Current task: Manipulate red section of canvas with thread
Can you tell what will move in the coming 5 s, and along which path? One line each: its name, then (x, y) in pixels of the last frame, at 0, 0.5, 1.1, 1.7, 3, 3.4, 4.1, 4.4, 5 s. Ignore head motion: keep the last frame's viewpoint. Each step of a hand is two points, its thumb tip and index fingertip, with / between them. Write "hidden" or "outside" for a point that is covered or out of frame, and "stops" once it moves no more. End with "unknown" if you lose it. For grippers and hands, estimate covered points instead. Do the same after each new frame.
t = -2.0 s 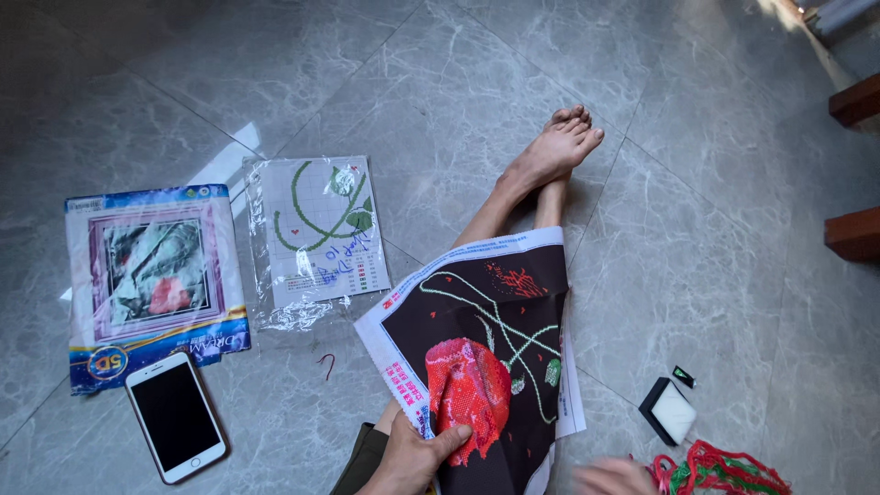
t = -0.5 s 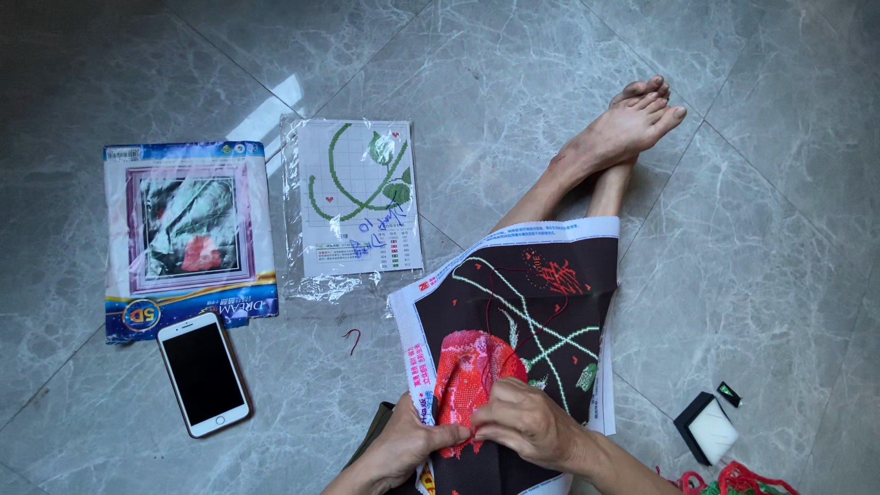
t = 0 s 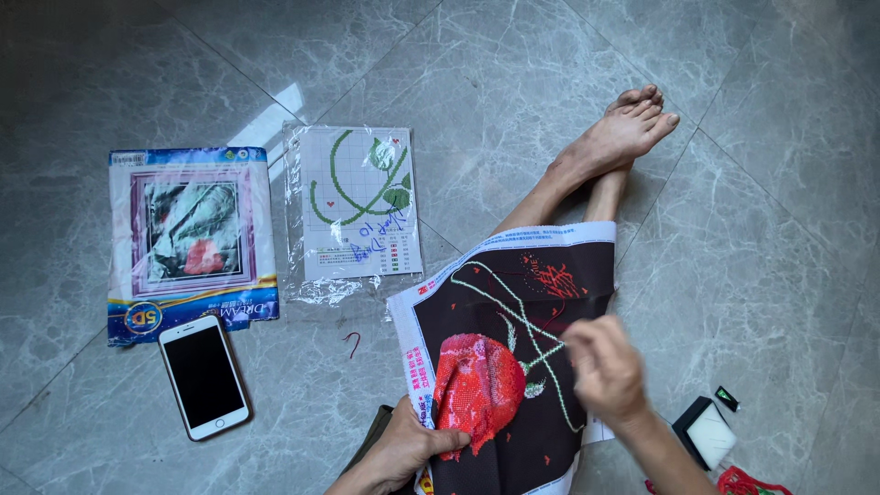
needle with red thread: (561, 340) (713, 283) (563, 394) (482, 430) (481, 430) (482, 430) (483, 431) (479, 412) (483, 396)
left hand: (473, 438)/(463, 412) (473, 437)/(464, 413) (477, 437)/(461, 397) (478, 435)/(468, 405) (479, 435)/(468, 409) (474, 427)/(470, 396) (478, 433)/(468, 392) (482, 414)/(477, 385) (450, 405)/(448, 387)
right hand: (573, 339)/(568, 337) (735, 282)/(731, 288) (583, 409)/(570, 397) (504, 439)/(487, 427) (500, 444)/(484, 424) (502, 433)/(484, 425) (485, 438)/(486, 432) (484, 419)/(481, 407) outside

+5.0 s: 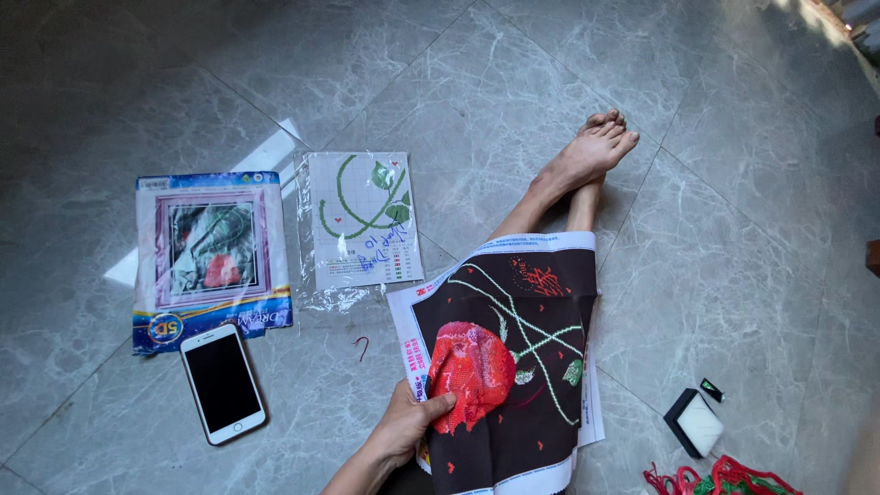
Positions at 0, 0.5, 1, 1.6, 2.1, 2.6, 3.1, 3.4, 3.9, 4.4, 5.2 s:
needle with red thread: (487, 384) (488, 375) (504, 386) (588, 314) (676, 271) (623, 281) (478, 406) (471, 404) (496, 454) (539, 467) (505, 448)
left hand: (457, 397)/(454, 383) (458, 401)/(454, 387) (453, 403)/(449, 389) (466, 408)/(457, 388) (466, 407)/(458, 383) (477, 418)/(467, 393) (483, 427)/(472, 400) (482, 425)/(470, 398) (499, 423)/(490, 397) (500, 439)/(487, 410) (498, 442)/(487, 417)
right hand: (834, 201)/(819, 197) (504, 386)/(492, 375) (510, 397)/(506, 380) (606, 317)/(596, 317) (684, 270)/(682, 266) (628, 311)/(625, 283) (481, 407)/(482, 406) (475, 402)/(476, 402) (496, 446)/(499, 452) (542, 473)/(533, 467) (507, 457)/(507, 447)

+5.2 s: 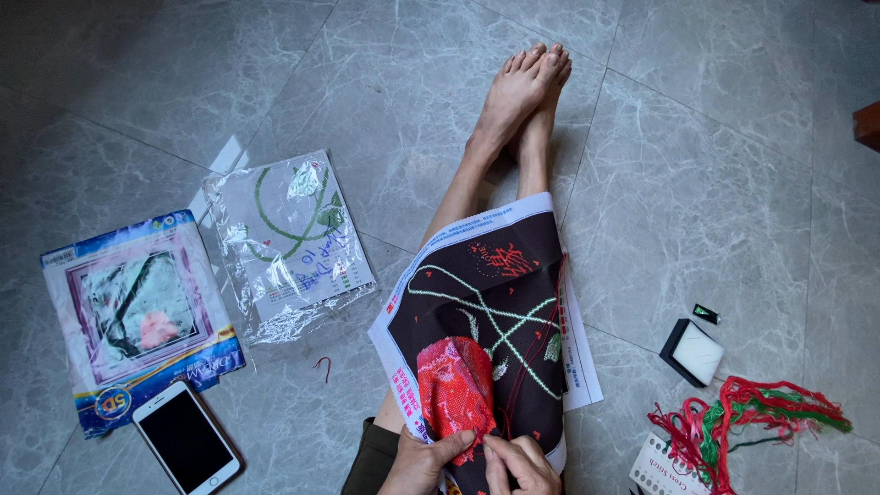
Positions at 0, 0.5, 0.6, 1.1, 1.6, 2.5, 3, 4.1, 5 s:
black cross-stitch canvas with red rose: (476, 338) (477, 338) (477, 338) (477, 339) (476, 336) (448, 319) (455, 327) (458, 330) (455, 335)
needle with red thread: (483, 437) (482, 436) (482, 436) (480, 433) (487, 433) (505, 404) (495, 442) stops
left hand: (476, 432)/(464, 406) (475, 431)/(460, 405) (475, 431)/(459, 404) (477, 432)/(460, 410) (472, 417)/(462, 395) (474, 415)/(485, 389) (471, 422)/(464, 401) (481, 409)/(484, 397) (480, 409)/(478, 390)
right hand: (487, 445)/(484, 436) (489, 445)/(484, 437) (489, 446)/(484, 436) (493, 442)/(483, 433) (490, 438)/(488, 433) (522, 415)/(509, 407) (504, 437)/(505, 441) (497, 438)/(493, 441) (499, 437)/(496, 436)

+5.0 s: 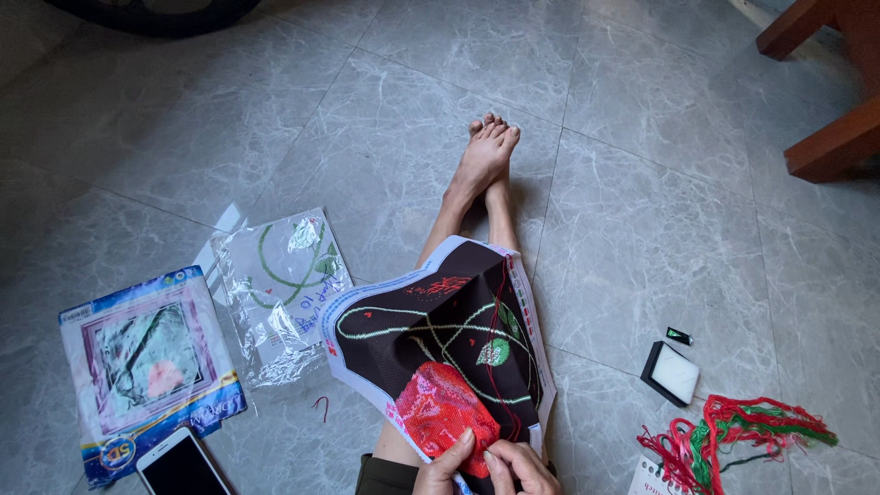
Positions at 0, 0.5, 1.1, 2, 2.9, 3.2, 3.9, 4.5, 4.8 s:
needle with red thread: (485, 451) (487, 450) (487, 451) (485, 448) (495, 422) (456, 423) (435, 416) (420, 411) (430, 342)
left hand: (471, 429)/(468, 413) (472, 433)/(461, 411) (473, 433)/(458, 408) (475, 432)/(452, 409) (468, 436)/(451, 420) (457, 435)/(442, 415) (408, 436)/(392, 410) (416, 454)/(398, 416) (421, 459)/(396, 421)
right hand: (489, 452)/(487, 452) (491, 452)/(487, 448) (491, 452)/(491, 450) (489, 450)/(487, 449) (489, 436)/(492, 420) (461, 421)/(460, 417) unknown

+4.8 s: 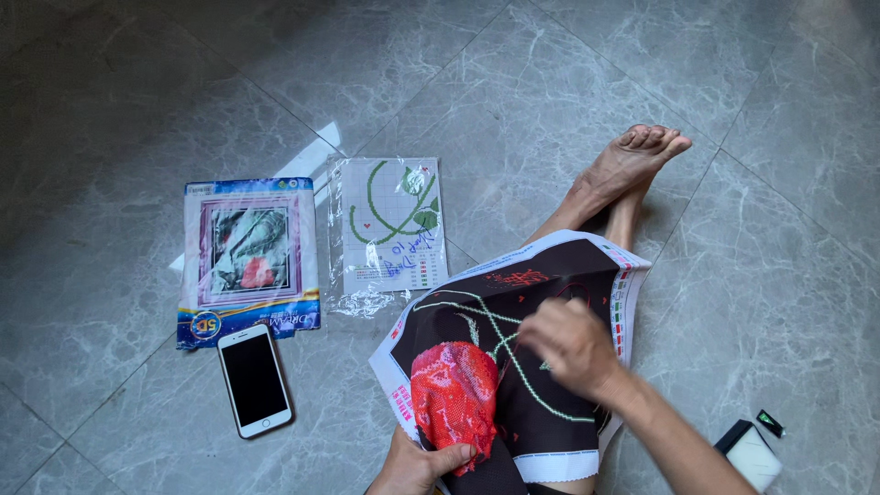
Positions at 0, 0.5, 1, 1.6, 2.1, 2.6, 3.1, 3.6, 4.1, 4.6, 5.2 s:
black cross-stitch canvas with red rose: (509, 360) (509, 359) (509, 359) (515, 388) (529, 354) (493, 349) (503, 334) (498, 340) stops
needle with red thread: (518, 338) (659, 235) (659, 250) hidden hidden hidden (640, 427) (513, 456) (509, 448) stops
left hand: (474, 448)/(453, 397) (474, 448)/(438, 398) (476, 452)/(445, 399) (486, 453)/(481, 413) (496, 477)/(480, 434) (492, 432)/(480, 409) (510, 437)/(482, 397) (495, 439)/(477, 399) stops
right hand: (528, 336)/(526, 339) (667, 228)/(669, 225) (660, 256)/(667, 242) (588, 478)/(585, 473) (635, 439)/(638, 430) (615, 435)/(607, 438) (640, 438)/(655, 426) (518, 461)/(517, 452) (513, 455)/(510, 443) stops

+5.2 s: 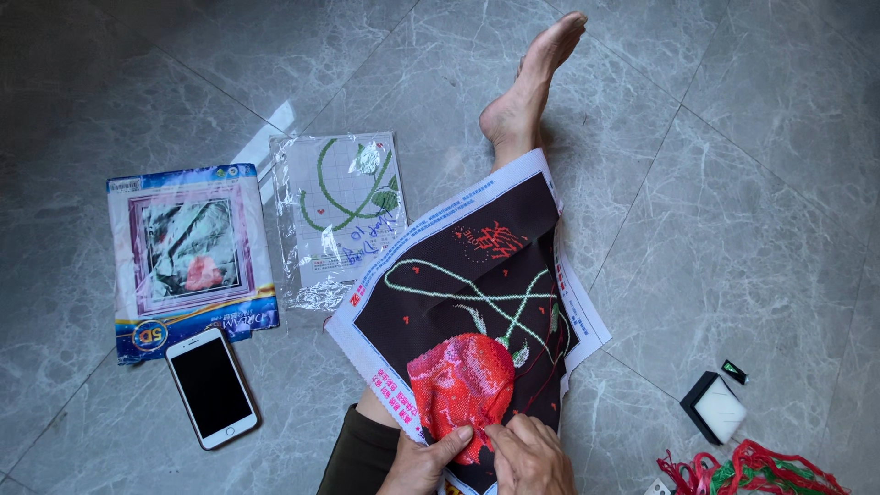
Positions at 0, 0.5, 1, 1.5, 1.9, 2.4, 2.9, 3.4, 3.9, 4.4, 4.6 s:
left hand: (470, 426)/(453, 389) (469, 422)/(453, 387) (470, 422)/(453, 386) (470, 423)/(451, 387) (471, 423)/(453, 387) (471, 423)/(452, 386) (475, 425)/(473, 397) (477, 426)/(480, 402) (478, 425)/(480, 403) (480, 425)/(474, 395) (485, 426)/(481, 402)

